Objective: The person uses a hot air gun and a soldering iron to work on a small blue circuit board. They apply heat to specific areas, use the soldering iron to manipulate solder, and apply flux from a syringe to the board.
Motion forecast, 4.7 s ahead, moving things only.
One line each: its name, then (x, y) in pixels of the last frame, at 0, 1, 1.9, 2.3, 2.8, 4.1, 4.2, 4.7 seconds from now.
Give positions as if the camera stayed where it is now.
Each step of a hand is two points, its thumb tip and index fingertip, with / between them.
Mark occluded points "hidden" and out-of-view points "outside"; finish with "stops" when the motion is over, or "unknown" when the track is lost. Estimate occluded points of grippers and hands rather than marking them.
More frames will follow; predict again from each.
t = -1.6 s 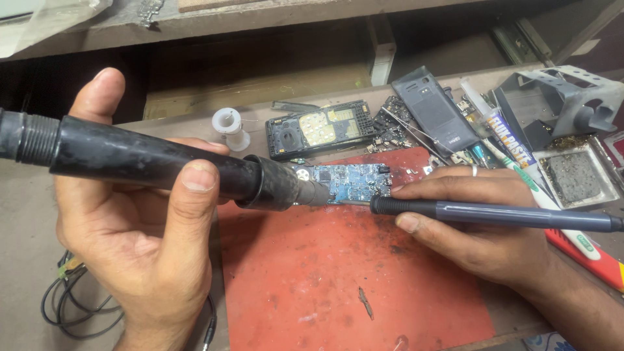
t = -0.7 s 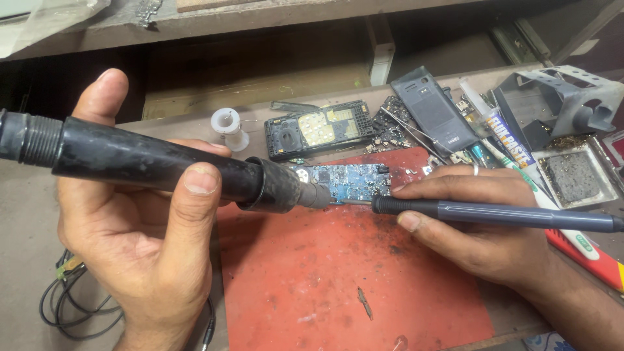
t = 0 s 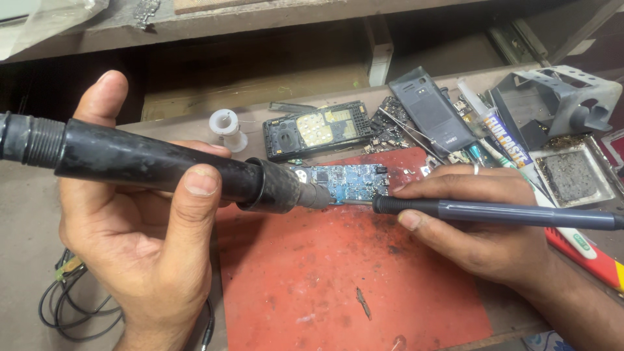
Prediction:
black hot air gun: (164, 166) (159, 165) (179, 108) (185, 120) (177, 129) (193, 132) (197, 133) (198, 134)
blue and black soldering iron: (485, 213) (495, 193) (506, 186) (499, 197) stops
left hand: (214, 162)/(119, 99) (207, 167)/(110, 98) (236, 112)/(135, 19) (240, 127)/(150, 39) (225, 138)/(136, 54) (248, 142)/(160, 55) (249, 142)/(162, 55) (248, 145)/(168, 59)
right hand: (407, 218)/(399, 192) (431, 186)/(426, 168) (435, 178)/(427, 155) (430, 194)/(423, 171) (438, 197)/(431, 179) (431, 203)/(429, 186) stops

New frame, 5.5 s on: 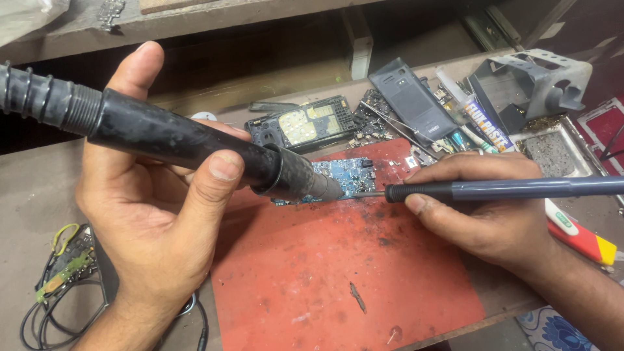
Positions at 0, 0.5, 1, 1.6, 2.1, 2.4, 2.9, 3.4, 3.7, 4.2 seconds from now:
left hand: (237, 153)/(149, 68) (237, 154)/(150, 69) (238, 155)/(151, 72) (235, 154)/(149, 71) (239, 155)/(153, 73) (239, 160)/(155, 72) (240, 159)/(159, 77) (236, 159)/(157, 78) (235, 156)/(152, 73) (240, 154)/(156, 72)

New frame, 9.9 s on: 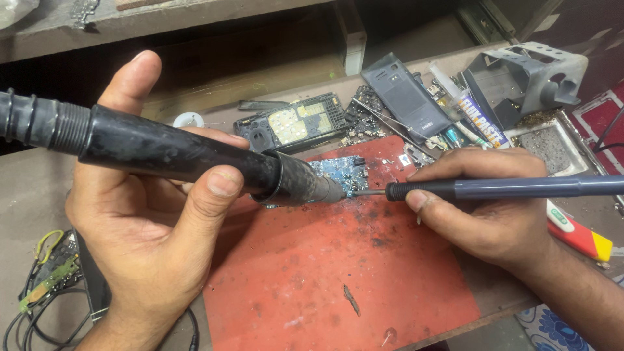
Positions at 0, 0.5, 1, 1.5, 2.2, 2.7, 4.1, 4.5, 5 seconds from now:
black hot air gun: (178, 156) (179, 157) (176, 156) (177, 156) (179, 156) (168, 154) (148, 144) stops
left hand: (229, 164)/(158, 90) (230, 164)/(156, 88) (232, 163)/(152, 81) (231, 167)/(154, 86) (231, 166)/(160, 93) (222, 167)/(149, 98) (207, 154)/(124, 84) (211, 152)/(113, 66) (211, 149)/(126, 75)

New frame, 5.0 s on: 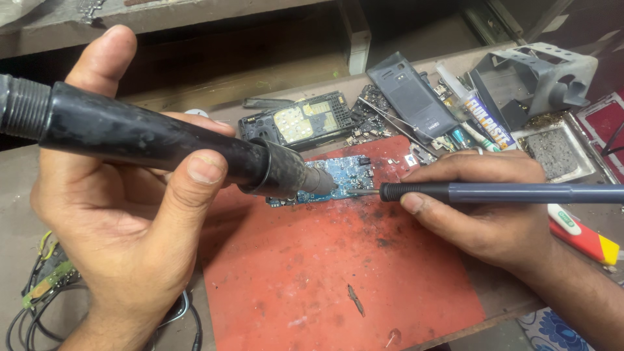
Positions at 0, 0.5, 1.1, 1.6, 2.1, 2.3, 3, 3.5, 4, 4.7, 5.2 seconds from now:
black hot air gun: (152, 139) (148, 137) (149, 139) (149, 139) (164, 145) (165, 144) (151, 138) (147, 136) (147, 139) (160, 143) (176, 150)
blue and black soldering iron: (485, 193) (485, 195) (483, 195) (492, 191) (490, 195) (488, 196) (482, 201) (479, 206) (478, 213) (493, 196) (490, 195)
left hand: (216, 148)/(133, 74) (211, 146)/(127, 69) (213, 148)/(131, 68) (214, 149)/(132, 74) (218, 159)/(148, 89) (221, 156)/(154, 94) (219, 152)/(130, 62) (215, 149)/(124, 64) (219, 149)/(128, 62) (222, 158)/(140, 84) (229, 165)/(163, 98)
right hand: (414, 199)/(409, 180) (413, 200)/(410, 180) (411, 198)/(408, 177) (423, 188)/(419, 173) (422, 198)/(421, 182) (422, 199)/(415, 183) (408, 207)/(406, 181) (405, 212)/(400, 184) (402, 215)/(395, 191) (428, 195)/(425, 185) (421, 197)/(421, 184)

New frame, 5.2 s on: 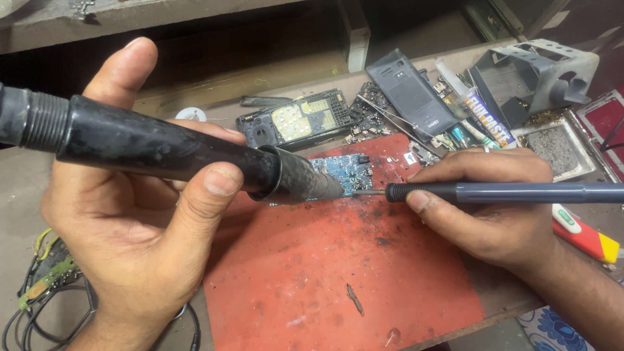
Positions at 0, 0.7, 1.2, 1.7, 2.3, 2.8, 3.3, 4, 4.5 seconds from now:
black hot air gun: (170, 150) (167, 149) (164, 148) (165, 149) (166, 150) (155, 144) (179, 146) stops
blue and black soldering iron: (488, 192) (485, 196) (486, 195) (487, 196) (488, 197) (493, 180) (493, 185) (492, 189) (492, 192)
left hand: (224, 165)/(156, 98) (222, 161)/(156, 95) (221, 160)/(150, 93) (221, 162)/(155, 95) (223, 163)/(156, 98) (218, 157)/(134, 89) (241, 166)/(138, 63) (241, 166)/(149, 71) (240, 164)/(138, 59)
right hand: (420, 195)/(419, 182) (417, 201)/(412, 184) (418, 200)/(414, 184) (418, 199)/(415, 184) (421, 200)/(416, 184) (424, 174)/(422, 158) (424, 176)/(425, 163) (420, 180)/(421, 168) (420, 182)/(418, 169)

